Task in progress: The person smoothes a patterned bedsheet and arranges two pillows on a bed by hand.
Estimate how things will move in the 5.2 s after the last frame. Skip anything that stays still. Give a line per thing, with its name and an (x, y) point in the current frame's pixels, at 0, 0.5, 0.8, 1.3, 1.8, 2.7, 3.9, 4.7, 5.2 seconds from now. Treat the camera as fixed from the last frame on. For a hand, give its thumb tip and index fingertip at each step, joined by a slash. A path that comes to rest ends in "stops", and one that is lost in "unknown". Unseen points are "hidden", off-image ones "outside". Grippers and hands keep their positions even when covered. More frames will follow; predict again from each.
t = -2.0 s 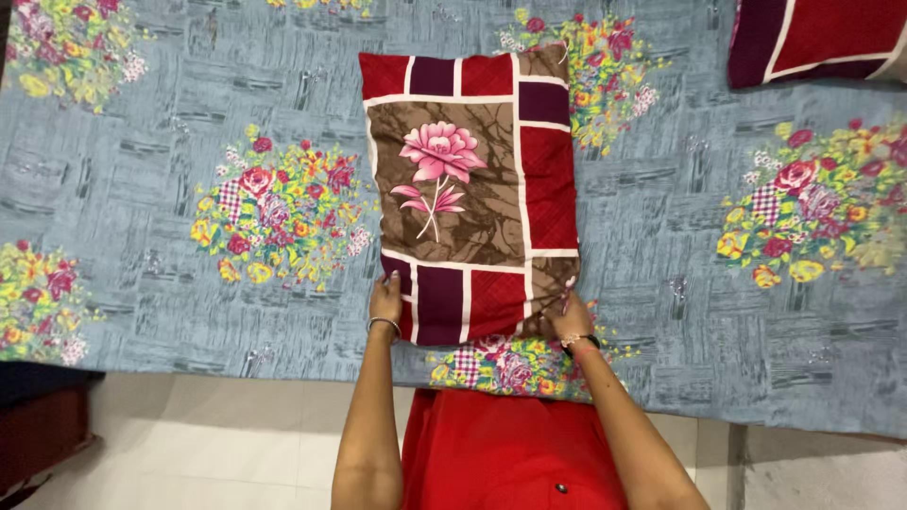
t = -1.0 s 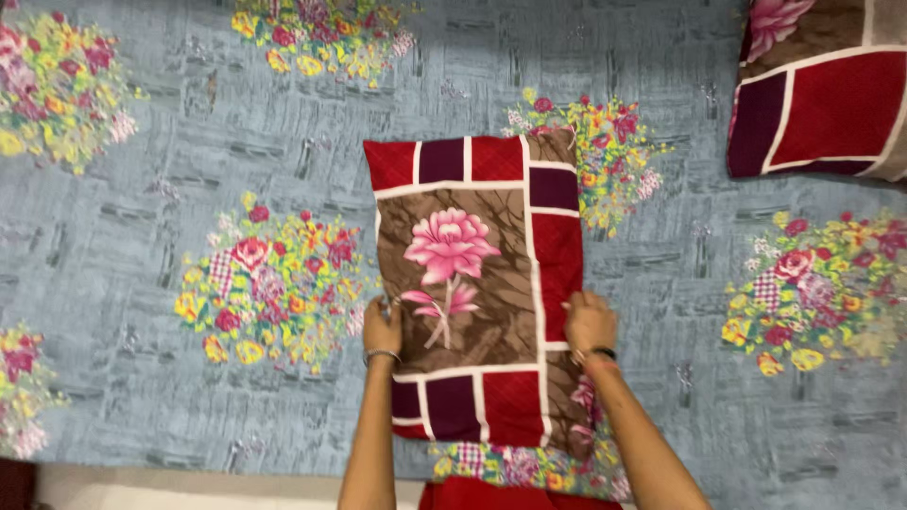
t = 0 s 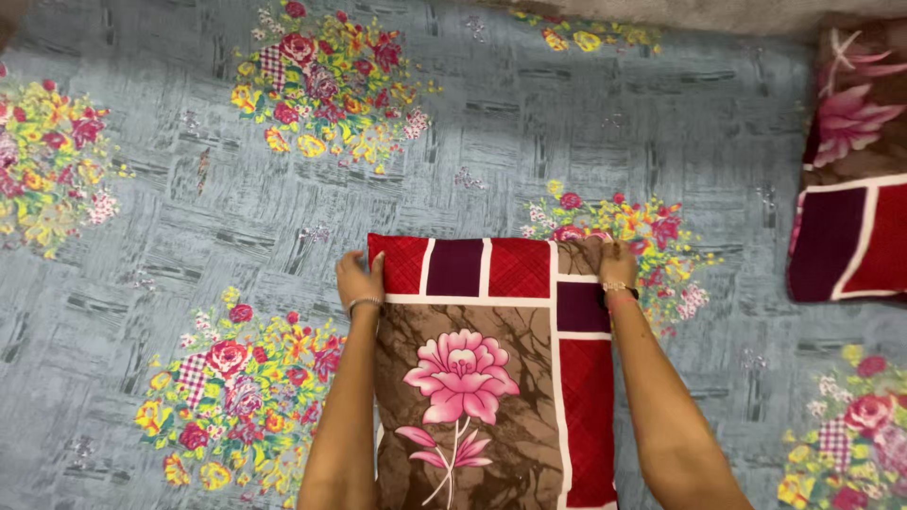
patchwork pillow with a large pink flower: (493, 397) (543, 418) (531, 425) (533, 434) (517, 391) (530, 423) (537, 443) outside outside
left hand: (379, 254)/(359, 255) (436, 476)/(432, 464) outside outside outside outside outside/(460, 457) outside outside/(764, 473)
right hand: (602, 234)/(609, 234) (662, 471)/(660, 455) (664, 494)/(656, 503) outside outside outside (629, 478)/(634, 438) outside outside

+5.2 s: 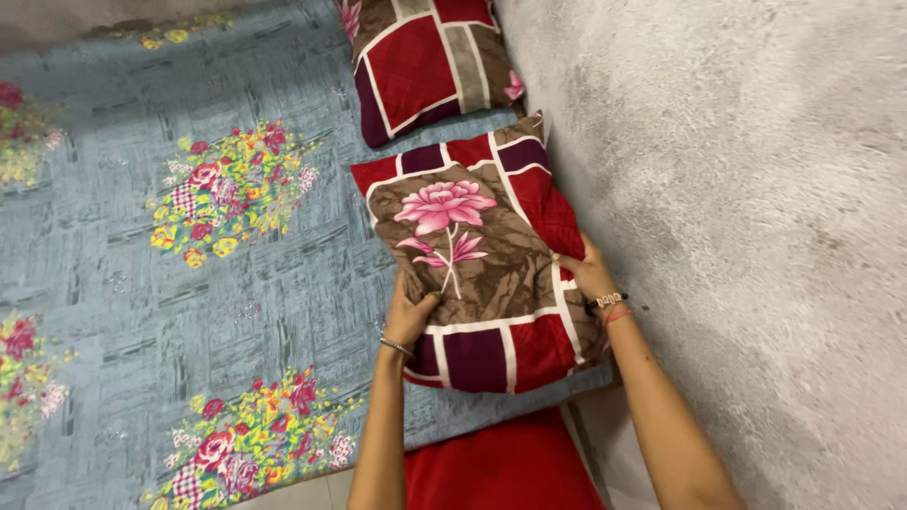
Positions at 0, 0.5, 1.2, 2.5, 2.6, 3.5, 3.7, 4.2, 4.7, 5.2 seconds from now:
patchwork pillow with a large pink flower: (478, 258) (477, 249) (477, 232) (475, 232) (477, 231) (472, 224) (472, 225) (473, 221) (480, 234) (481, 228)
left hand: (437, 296)/(412, 257) (461, 333)/(433, 330) (456, 382)/(448, 384) (447, 345)/(461, 355) (446, 340)/(461, 347) (451, 328)/(448, 320) (450, 327)/(448, 316) (452, 332)/(452, 320) (435, 364)/(440, 363) (455, 338)/(438, 336)
right hand: (556, 258)/(558, 233) (565, 307)/(588, 274) (594, 347)/(593, 344) (598, 319)/(591, 337) (595, 316)/(586, 336) (600, 309)/(602, 300) (606, 297)/(601, 294) (625, 272)/(615, 267) (626, 326)/(619, 330) (598, 293)/(600, 304)

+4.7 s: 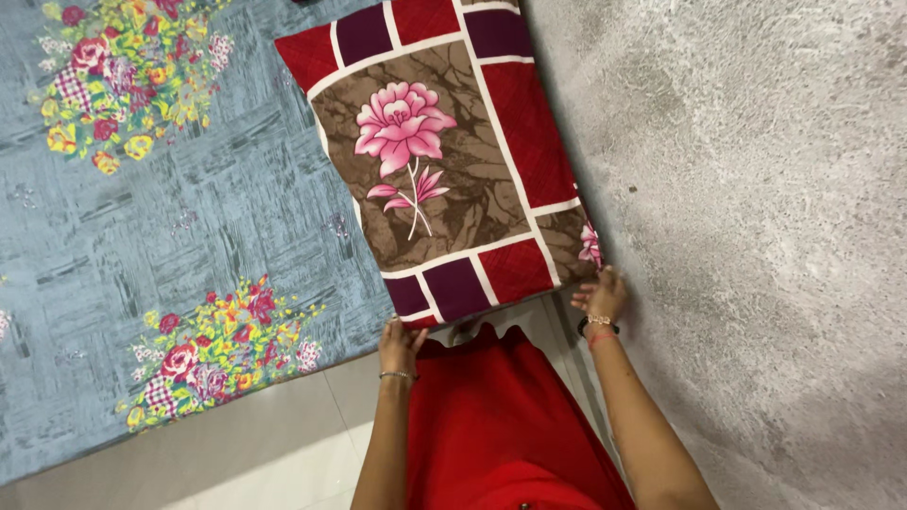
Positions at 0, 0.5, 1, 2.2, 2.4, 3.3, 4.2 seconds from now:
left hand: (397, 317)/(403, 314) (417, 289)/(399, 284) (387, 301)/(397, 297) (451, 228)/(436, 190) (442, 186)/(428, 146) (428, 56)/(409, 12) (428, 50)/(408, 8)
right hand: (609, 264)/(600, 268) (580, 227)/(580, 237) (591, 236)/(606, 231) (489, 197)/(503, 158) (493, 173)/(488, 151) (456, 28)/outside outside

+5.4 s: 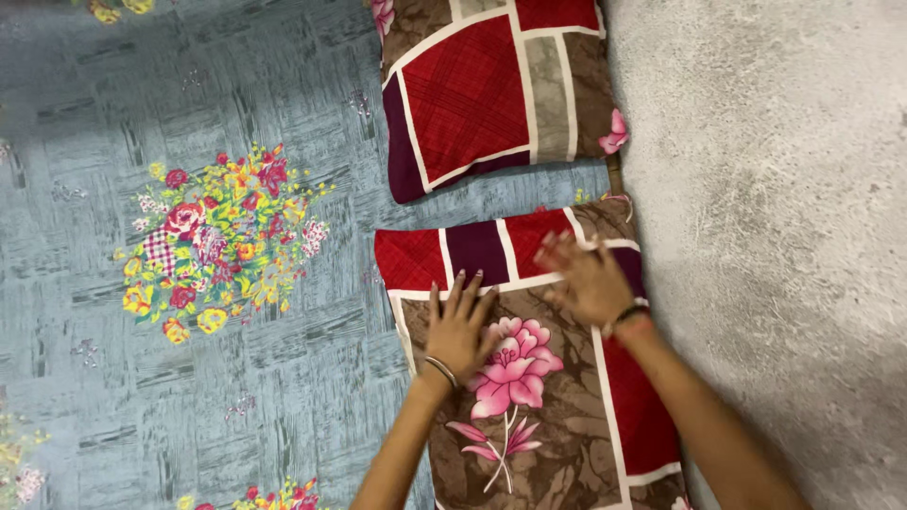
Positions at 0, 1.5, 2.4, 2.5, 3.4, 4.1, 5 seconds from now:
left hand: (491, 321)/(486, 284) outside outside outside outside outside (250, 460)/(251, 425)
right hand: (544, 288)/(542, 248) outside outside outside outside outside (277, 497)/(282, 460)

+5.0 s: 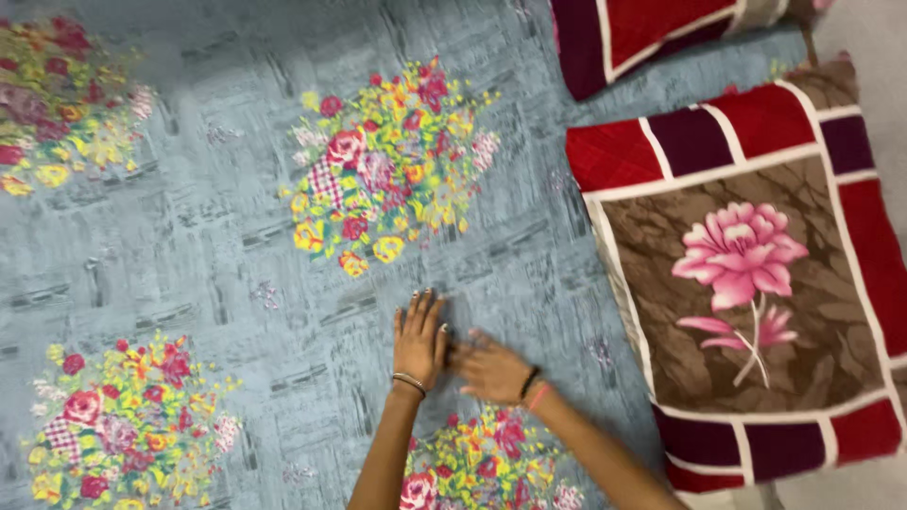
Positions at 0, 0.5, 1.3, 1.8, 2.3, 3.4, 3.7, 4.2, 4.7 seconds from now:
left hand: (442, 328)/(439, 296) (477, 217)/(474, 191) (352, 136)/(338, 102) (385, 82)/(371, 53) (341, 75)/(311, 48) (386, 222)/(369, 195) (349, 271)/(318, 255) (342, 269)/(304, 256) (333, 287)/(303, 271)
right hand: (468, 366)/(464, 335) (411, 283)/(402, 259) (398, 183)/(390, 165) (382, 168)/(377, 151) (399, 7)/outside (432, 178)/(439, 145) (445, 170)/(442, 142) (341, 241)/(326, 223) (385, 332)/(392, 295)

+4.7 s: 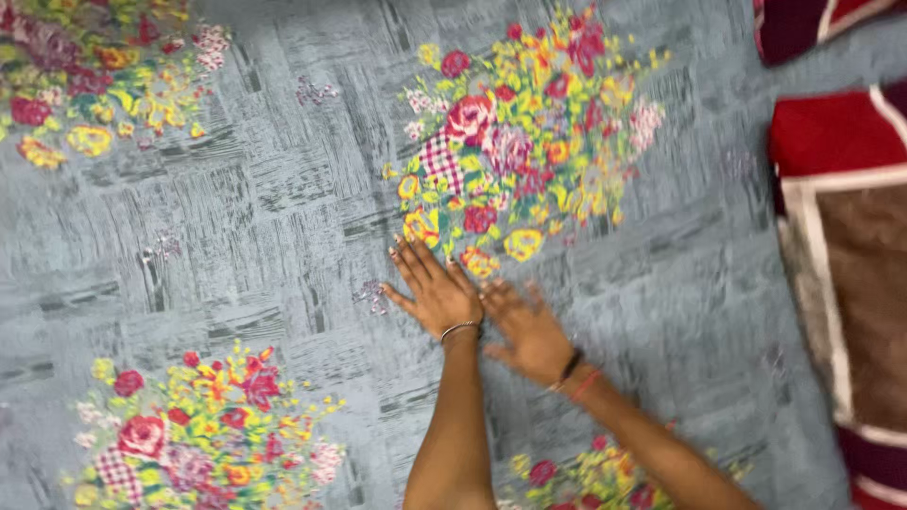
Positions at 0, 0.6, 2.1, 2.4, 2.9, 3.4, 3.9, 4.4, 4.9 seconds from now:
left hand: (451, 263)/(410, 239) (496, 316)/(463, 281) outside/(496, 494) outside/(558, 507) outside/(436, 477) (320, 447)/(278, 425) (252, 373)/(215, 345) (372, 316)/(375, 281) (299, 199)/(278, 155)
right hand: (508, 320)/(516, 274) (532, 466)/(531, 427) outside outside outside/(564, 494) (519, 401)/(556, 379) (386, 401)/(377, 378) (345, 370)/(338, 348) (334, 205)/(341, 179)

